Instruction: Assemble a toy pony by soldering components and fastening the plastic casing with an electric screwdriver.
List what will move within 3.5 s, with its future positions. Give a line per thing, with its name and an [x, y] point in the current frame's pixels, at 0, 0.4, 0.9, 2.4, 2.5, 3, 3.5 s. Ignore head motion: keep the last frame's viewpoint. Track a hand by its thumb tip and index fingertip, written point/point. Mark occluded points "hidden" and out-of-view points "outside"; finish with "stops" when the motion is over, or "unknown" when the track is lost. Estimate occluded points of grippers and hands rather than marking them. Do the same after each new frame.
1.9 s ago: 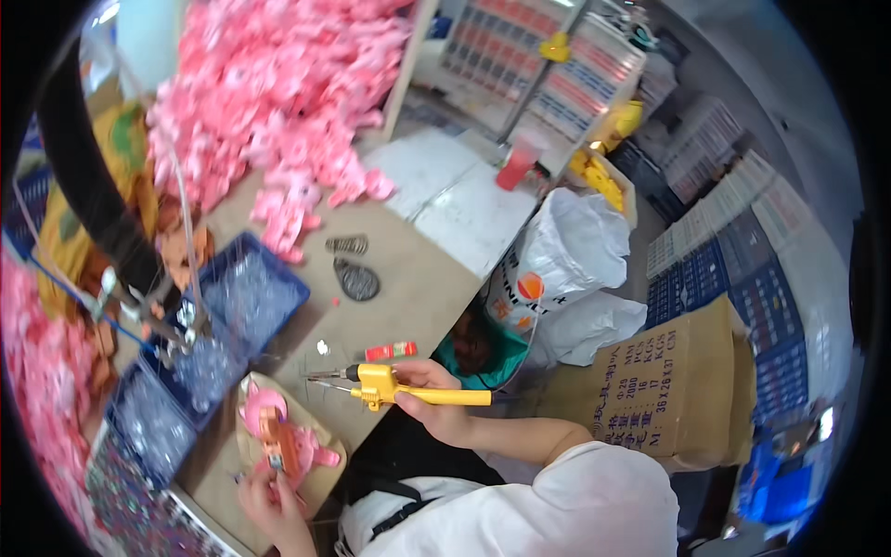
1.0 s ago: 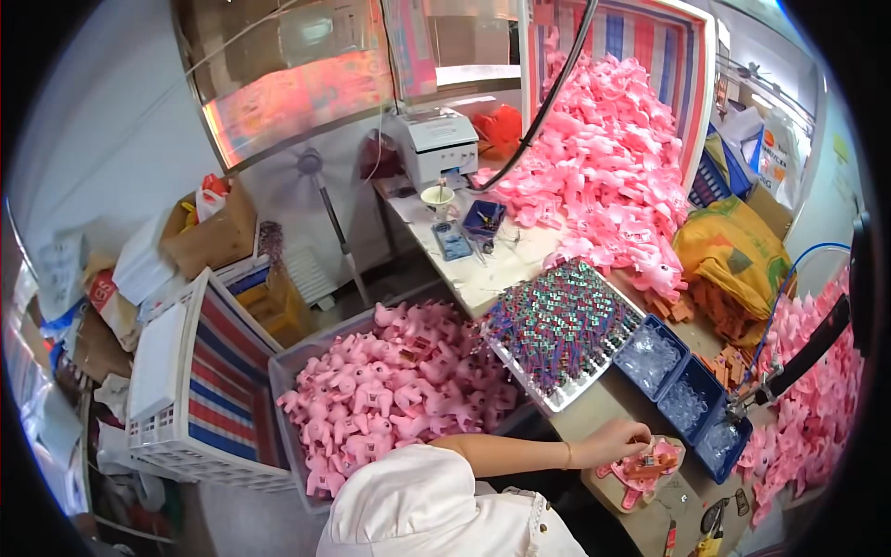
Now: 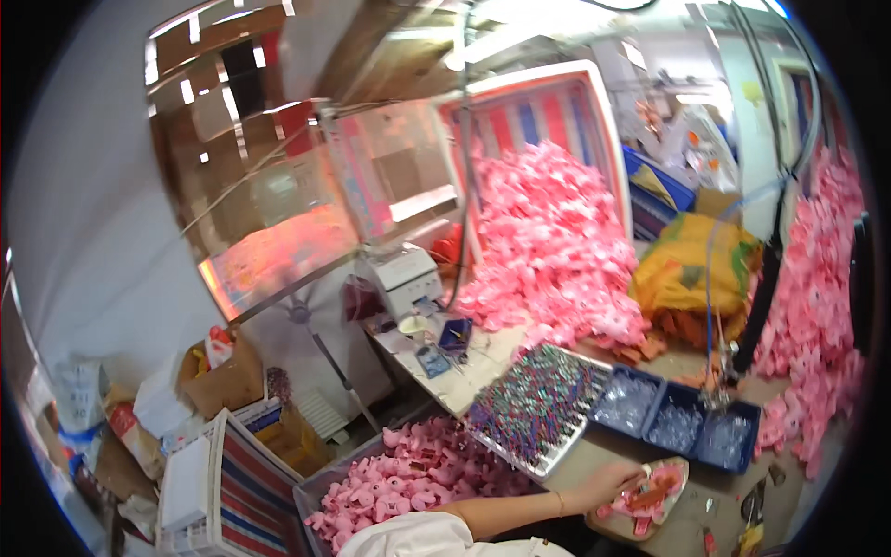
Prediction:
yellow soldering iron: [752, 538] outside [736, 544] [669, 537] stops

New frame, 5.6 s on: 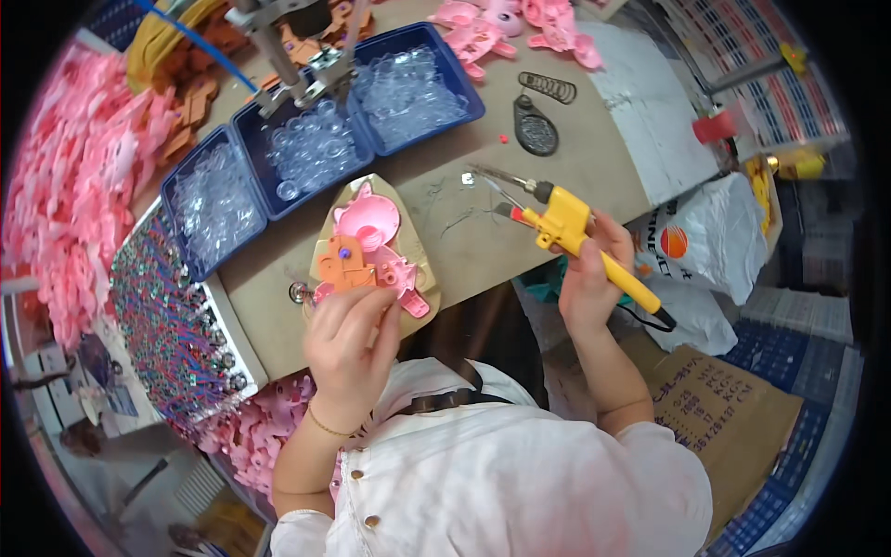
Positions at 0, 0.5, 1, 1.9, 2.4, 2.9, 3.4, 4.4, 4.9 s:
yellow soldering iron: [578, 234] [624, 236] [604, 230] [602, 123] [609, 131] stops
orange plastic gearbox: [345, 270] [349, 277] [358, 262] [359, 268] [388, 276] [368, 186] [383, 312] [373, 315] [368, 316]
left hand: [384, 304]/[382, 291] [358, 318]/[353, 311] [378, 288]/[368, 274] [270, 292]/[267, 282] [357, 285]/[346, 273] [299, 239]/[286, 237] [368, 279]/[364, 270] [335, 330]/[327, 316] [338, 341]/[323, 311]
right hand: [585, 238]/[590, 223] [639, 250]/[645, 208] [637, 255]/[650, 208] [604, 141]/[613, 126] [392, 246]/[377, 238] [423, 175]/[412, 164] [347, 278]/[306, 254] [354, 320]/[340, 308] [351, 301]/[344, 294]

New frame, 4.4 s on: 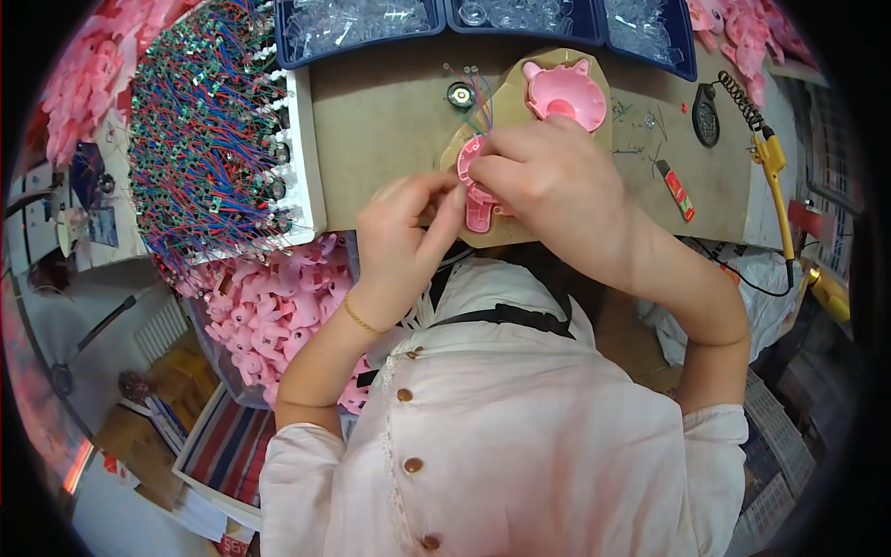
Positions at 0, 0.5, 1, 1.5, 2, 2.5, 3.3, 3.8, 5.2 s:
orange plastic gearbox: [524, 201] [510, 198] [528, 222] stops
left hand: [462, 197]/[455, 176] [445, 210]/[460, 168] [437, 222]/[456, 176] [449, 109]/[432, 95] [412, 107]/[415, 112] [472, 109]/[467, 90] [478, 75]/[484, 64] [482, 88]/[482, 73] [457, 59]/[466, 69]
right hand: [501, 196]/[494, 174] [500, 171]/[500, 160] [478, 159]/[460, 131] [541, 168]/[537, 156] [468, 126]/[475, 123] [441, 98]/[442, 64] [488, 73]/[487, 60] [534, 103]/[533, 73] [558, 121]/[562, 108]

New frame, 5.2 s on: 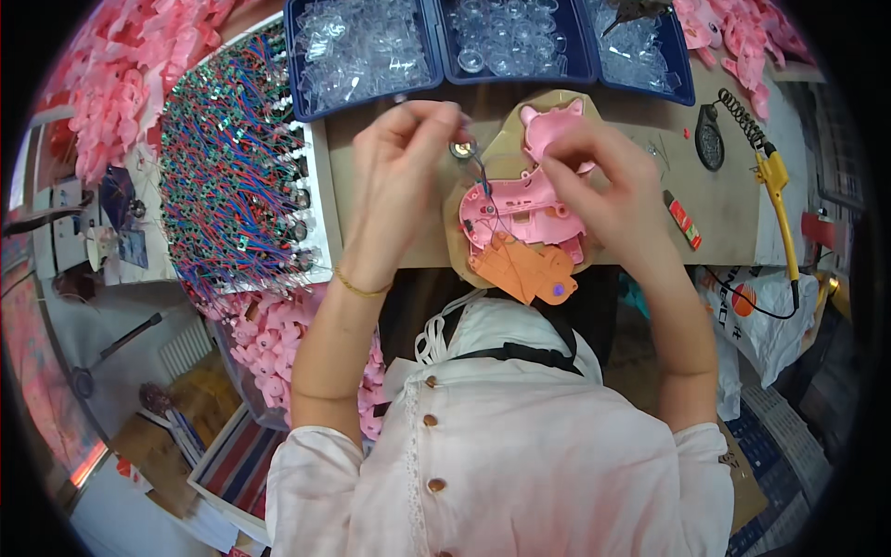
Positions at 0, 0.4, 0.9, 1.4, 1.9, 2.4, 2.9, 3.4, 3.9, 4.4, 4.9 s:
orange plastic gearbox: [526, 269] [526, 269] [526, 269] [526, 269] [526, 269] [526, 269] [526, 269] [526, 269] [526, 269] [525, 274] [524, 221]
wire harness with small round speaker: [462, 148] [486, 149] [516, 153] [502, 155] [468, 161] [503, 173] [515, 165] [518, 167] [480, 169] [467, 164] [450, 156]
left hand: [452, 114]/[463, 120] [509, 180]/[507, 144] [515, 171]/[510, 152] [521, 161]/[513, 145] [505, 154]/[494, 144] [517, 188]/[514, 148] [510, 168]/[503, 154] [514, 177]/[508, 166] [501, 167]/[498, 155] [489, 160]/[489, 158] [454, 233]/[444, 196]
right hand: [551, 166]/[554, 153] [597, 222]/[588, 204] [559, 141]/[558, 106] [551, 160]/[560, 133] [557, 182]/[582, 150] [594, 227]/[587, 210] [531, 214]/[527, 197] [538, 209]/[536, 193] [543, 215]/[539, 195] [543, 308]/[546, 246] [564, 240]/[533, 186]

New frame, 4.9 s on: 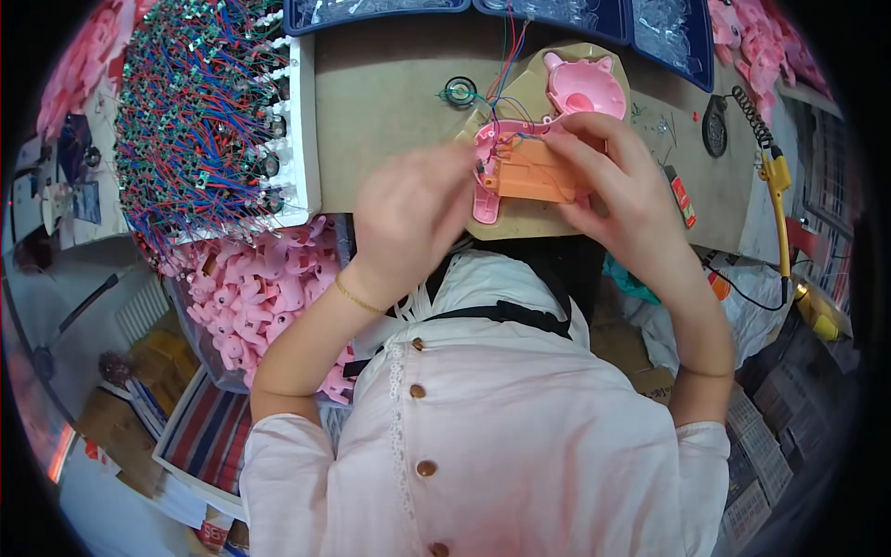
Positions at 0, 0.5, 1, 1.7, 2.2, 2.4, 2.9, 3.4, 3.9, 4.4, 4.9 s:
orange plastic gearbox: [539, 171] [541, 166] [560, 157] stops
wire harness with small round speaker: [461, 92] [461, 92] [461, 92] [516, 71] [580, 85] [567, 107] [566, 107] [568, 107] [570, 106] [575, 103] [580, 110]
left hand: [456, 176]/[451, 134] [457, 216]/[476, 174] [534, 183]/[547, 145] [509, 157]/[527, 133] [504, 143]/[508, 128] [506, 132]/[503, 122] [511, 128]/[506, 121] [508, 122]/[507, 118] [501, 126]/[498, 123] [500, 118]/[497, 103] [514, 127]/[507, 120]
right hand: [574, 197]/[554, 135] [573, 206]/[574, 134] [591, 176]/[594, 136] [633, 149]/[615, 114] [568, 91]/[563, 63] [573, 115]/[574, 93] [569, 110]/[575, 95] [550, 87]/[554, 79] [682, 192]/[678, 168] [588, 521]/[609, 500] [557, 219]/[542, 194]

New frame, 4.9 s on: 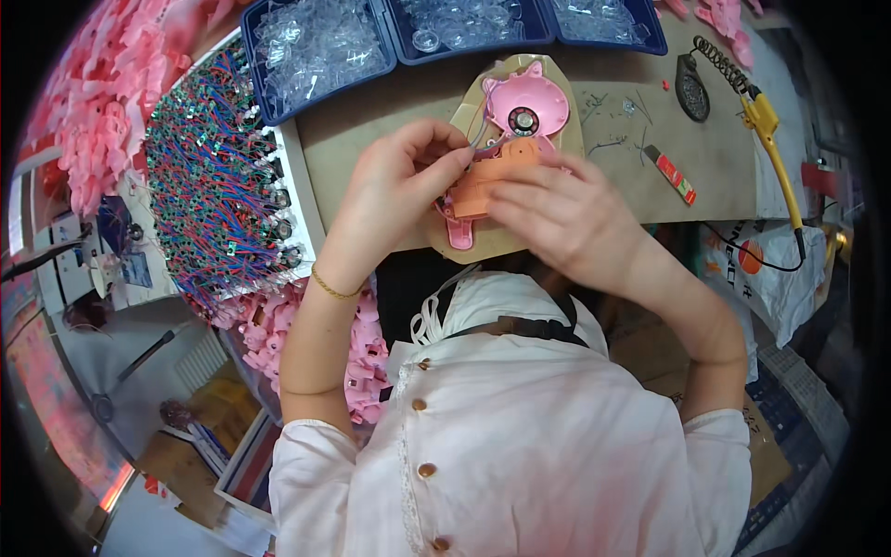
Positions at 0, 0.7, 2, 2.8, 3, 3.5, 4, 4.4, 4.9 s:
left hand: [466, 156]/[463, 151] [512, 198]/[506, 163] [507, 236]/[518, 211] [511, 237]/[517, 216] [514, 236]/[520, 217] [512, 238]/[531, 203] [512, 241]/[520, 219] [520, 252]/[553, 216] outside
right hand: [526, 229]/[500, 211] [566, 167]/[565, 163] [572, 175]/[568, 159] [573, 176]/[568, 165] [572, 181]/[571, 168] [573, 184]/[570, 174] [569, 177]/[568, 162] [464, 8]/outside [460, 24]/[453, 14]

